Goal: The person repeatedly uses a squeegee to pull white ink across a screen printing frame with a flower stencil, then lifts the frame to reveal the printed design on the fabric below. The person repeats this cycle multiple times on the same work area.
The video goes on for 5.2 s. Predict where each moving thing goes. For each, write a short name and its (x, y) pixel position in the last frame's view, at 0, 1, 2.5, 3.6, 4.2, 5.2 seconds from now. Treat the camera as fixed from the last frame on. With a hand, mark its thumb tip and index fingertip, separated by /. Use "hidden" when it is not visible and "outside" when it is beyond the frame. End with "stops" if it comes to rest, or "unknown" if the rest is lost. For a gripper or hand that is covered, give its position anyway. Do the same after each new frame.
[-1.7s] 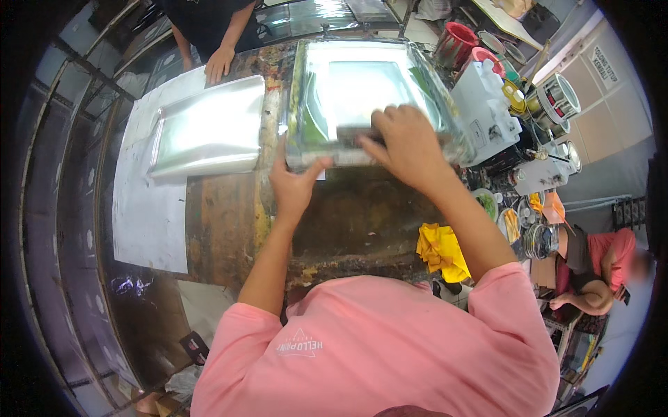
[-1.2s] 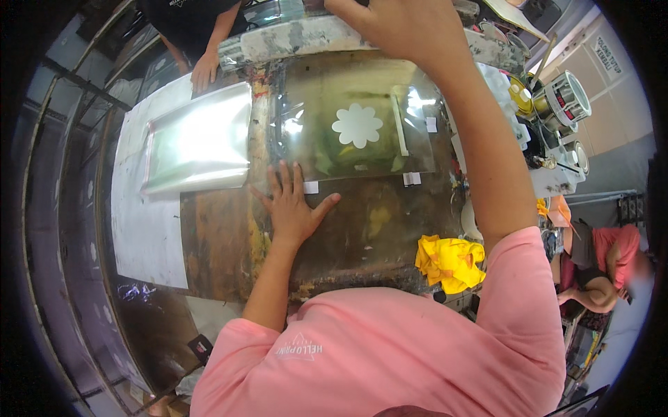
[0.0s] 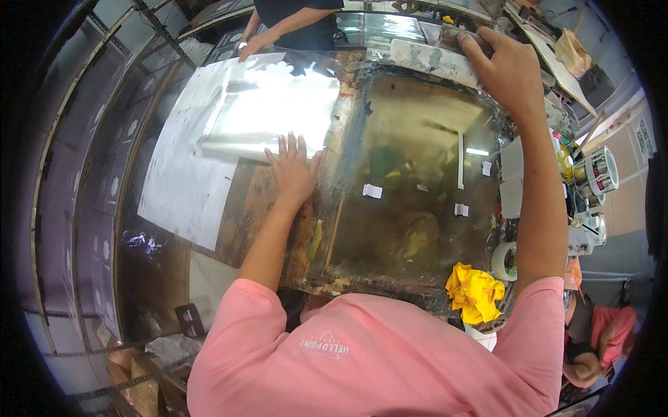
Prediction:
screen printing frame: (459, 69) (463, 68) (472, 77) (431, 141) (431, 141) (465, 57)
wooden squeegee: (464, 40) hidden hidden (426, 100) (424, 180) (452, 95)
clear plastic sheet: (271, 117) (376, 140) (430, 156) hidden hidden (435, 138)
left hand: (316, 152)/(299, 133) (394, 166)/(376, 147) (444, 175)/(420, 143) (383, 218)/(355, 165) (381, 209)/(355, 164) (396, 138)/(375, 110)
right hand: (463, 41)/(479, 32) (456, 29)/(476, 44) (474, 35)/(494, 52) (417, 101)/(423, 99) (416, 186)/(432, 179) (481, 18)/(496, 34)

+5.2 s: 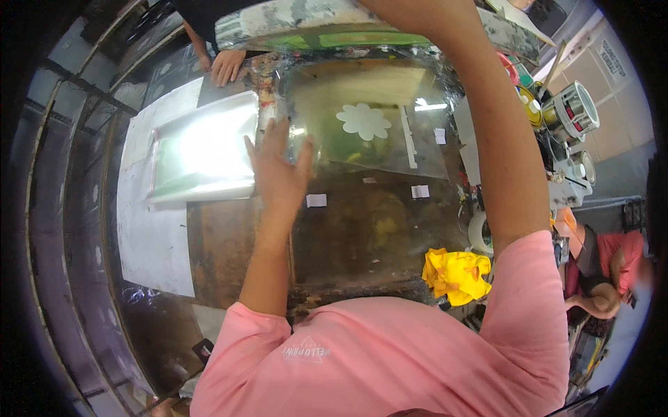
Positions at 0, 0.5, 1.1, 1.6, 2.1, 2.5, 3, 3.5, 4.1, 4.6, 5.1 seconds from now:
screen printing frame: (355, 26) (339, 38) (338, 40) (352, 39) (340, 52) (339, 51) (342, 44) (349, 77) (358, 129) stops
wooden squeegee: (349, 78) (336, 5) (340, 8) hidden hidden hidden hidden (343, 50) (362, 185) (341, 73) (362, 181)
clear plastic sheet: (360, 123) (227, 124) (168, 95) (168, 95) (168, 95) hidden hidden hidden hidden hidden hidden
clear plastic sheet: (204, 146) (199, 157) (195, 168) (340, 140) (353, 148) (350, 149) (350, 147) (345, 163) hidden hidden hidden
left hand: (313, 144)/(283, 121) (194, 160)/(174, 151) (221, 177)/(219, 175) (387, 198)/(362, 152) (417, 212)/(394, 162) (417, 214)/(398, 166) (411, 202)/(392, 166) (327, 147)/(289, 126) (334, 220)/(292, 185) (337, 221)/(290, 181) (331, 211)/(285, 179)
right hand: outside (330, 7)/outside (332, 12)/outside (326, 4)/(363, 9) outside outside (323, 13)/(351, 15) (332, 55)/(355, 31) (358, 202)/(361, 181) (333, 78)/(339, 69) (352, 190)/(366, 172)

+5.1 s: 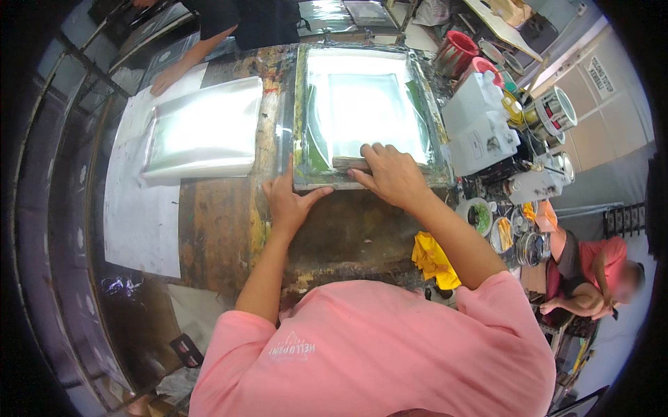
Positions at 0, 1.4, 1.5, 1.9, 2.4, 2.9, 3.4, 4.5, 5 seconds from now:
screen printing frame: (367, 115) (365, 46) (362, 45) (366, 38) (365, 37) (370, 46) (363, 44) (365, 116) (361, 118)
wooden squeegee: (363, 164) (370, 16) (366, 16) (369, 9) (366, 7) hidden hidden (364, 167) (352, 85)
clear plastic sheet: hidden (237, 122) (232, 119) (214, 50) (214, 50) (214, 50) hidden hidden hidden
clear plastic sheet: (204, 130) hidden hidden hidden (202, 132) (348, 126) (353, 137) hidden hidden
left hand: (329, 191)/(289, 156) (199, 141)/(182, 128) (198, 141)/(179, 130) (243, 159)/(225, 143) (237, 132)/(236, 128) (395, 192)/(378, 146) (411, 207)/(397, 156) (327, 193)/(295, 159) (330, 203)/(292, 158)
right hand: (354, 171)/(368, 156) (360, 18)/(379, 1) (358, 18)/(378, 2) (363, 12)/(386, 1) (355, 10)/(382, 5) (349, 7)/(378, 13) outside (355, 173)/(367, 163) (344, 92)/(352, 85)

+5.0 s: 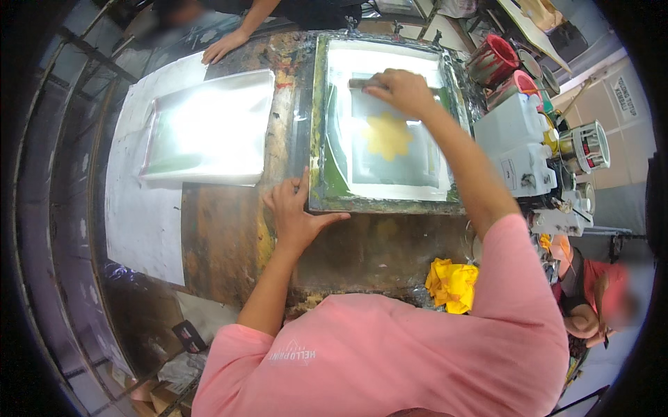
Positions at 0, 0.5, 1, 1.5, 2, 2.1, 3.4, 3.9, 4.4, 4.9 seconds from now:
screen printing frame: (387, 126) (387, 126) (406, 109) (413, 48) (405, 34) (403, 35) (414, 39) (385, 43) (389, 45) (408, 82)
wooden squeegee: (376, 84) (380, 113) (405, 126) (410, 7) outside (411, 0) hidden hidden hidden (397, 53)
clear plastic sheet: hidden hidden (380, 191) (383, 140) (323, 115) (287, 112) (235, 40) hidden hidden hidden
clear plastic sheet: (209, 128) (209, 128) (209, 128) (209, 128) hidden hidden (345, 129) (374, 143) (376, 144) (379, 163)
left hand: (344, 218)/(305, 167) (347, 216)/(303, 165) (346, 163)/(285, 122) (356, 203)/(316, 164) (243, 125)/(227, 107) (218, 123)/(203, 107) (390, 193)/(368, 147) (436, 224)/(424, 164) (435, 220)/(425, 164) (371, 142)/(332, 109)
right hand: (366, 93)/(376, 84) (373, 124)/(383, 111) (391, 135)/(414, 123) (402, 8)/(436, 17) outside/(437, 3) (403, 2)/outside outside/(428, 5) outside outside (387, 46)/(429, 24)

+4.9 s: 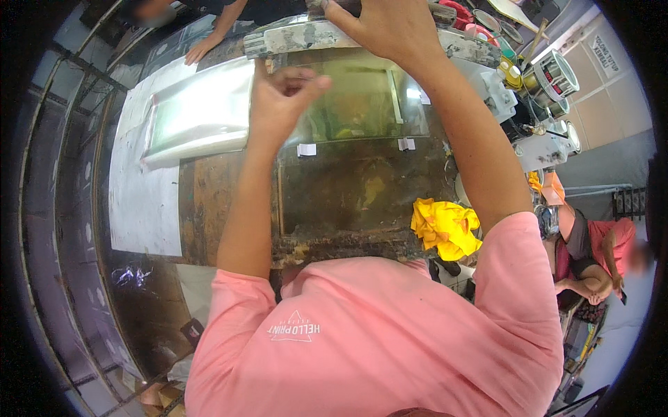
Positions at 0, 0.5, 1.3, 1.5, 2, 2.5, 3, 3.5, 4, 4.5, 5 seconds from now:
screen printing frame: (365, 36) (361, 19) (370, 9) (369, 54) (360, 81) (360, 81) (360, 81) (371, 29) outside (356, 9) (352, 5)
wooden squeegee: (342, 7) (349, 19) (359, 38) (361, 42) (362, 143) (347, 39) (364, 128) outside outside outside outside
clear plastic sheet: (350, 106) (351, 101) (352, 106) (352, 106) (352, 106) (352, 106) (352, 106) (352, 106) (354, 55) (216, 99) (209, 74)
left hand: (336, 83)/(307, 69) (414, 178)/(397, 125) (380, 123)/(340, 92) (314, 90)/(278, 71) (329, 169)/(294, 135) (331, 169)/(290, 126) (327, 158)/(288, 124) (330, 119)/(273, 85) (314, 98)/(291, 80) (174, 118)/(163, 106) (371, 101)/(342, 68)
right hand: (331, 1)/outside outside outside (338, 49)/(362, 13) (356, 153)/(364, 136) (340, 47)/(351, 44) (354, 133)/(371, 120) (343, 2)/outside outside outside outside

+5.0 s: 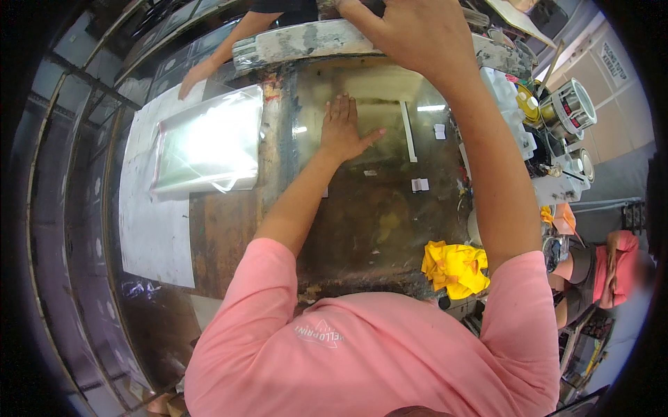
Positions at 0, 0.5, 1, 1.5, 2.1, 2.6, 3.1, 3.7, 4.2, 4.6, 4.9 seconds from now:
screen printing frame: (360, 40) (366, 41) (360, 29) (373, 34) (369, 33) (361, 43) (370, 40) (372, 120) (372, 120) (372, 120) (374, 111)
wooden squeegee: (355, 8) (354, 10) (360, 1) (359, 8) hidden hidden hidden (373, 182) (355, 61) (371, 151) (373, 149)
clear plastic sheet: (210, 139) (210, 139) (205, 143) (206, 141) (362, 129) (363, 139) (370, 138) hidden hidden hidden hidden
left hand: (381, 135)/(351, 99) (388, 185)/(386, 144) (251, 159)/(239, 144) (236, 138)/(237, 136) (415, 192)/(388, 144) (431, 204)/(409, 152) (375, 148)/(338, 122) (336, 207)/(301, 169) (337, 210)/(298, 167) (335, 203)/(296, 165) (325, 171)/(287, 140)
right hand: (347, 1)/(387, 12) (347, 1)/(383, 9) (356, 2)/outside (354, 7)/(394, 16) outside/(386, 3) outside (351, 11)/(387, 3) (369, 195)/(374, 176) (346, 72)/(359, 66) (360, 164)/(374, 149) (366, 148)/(386, 136)

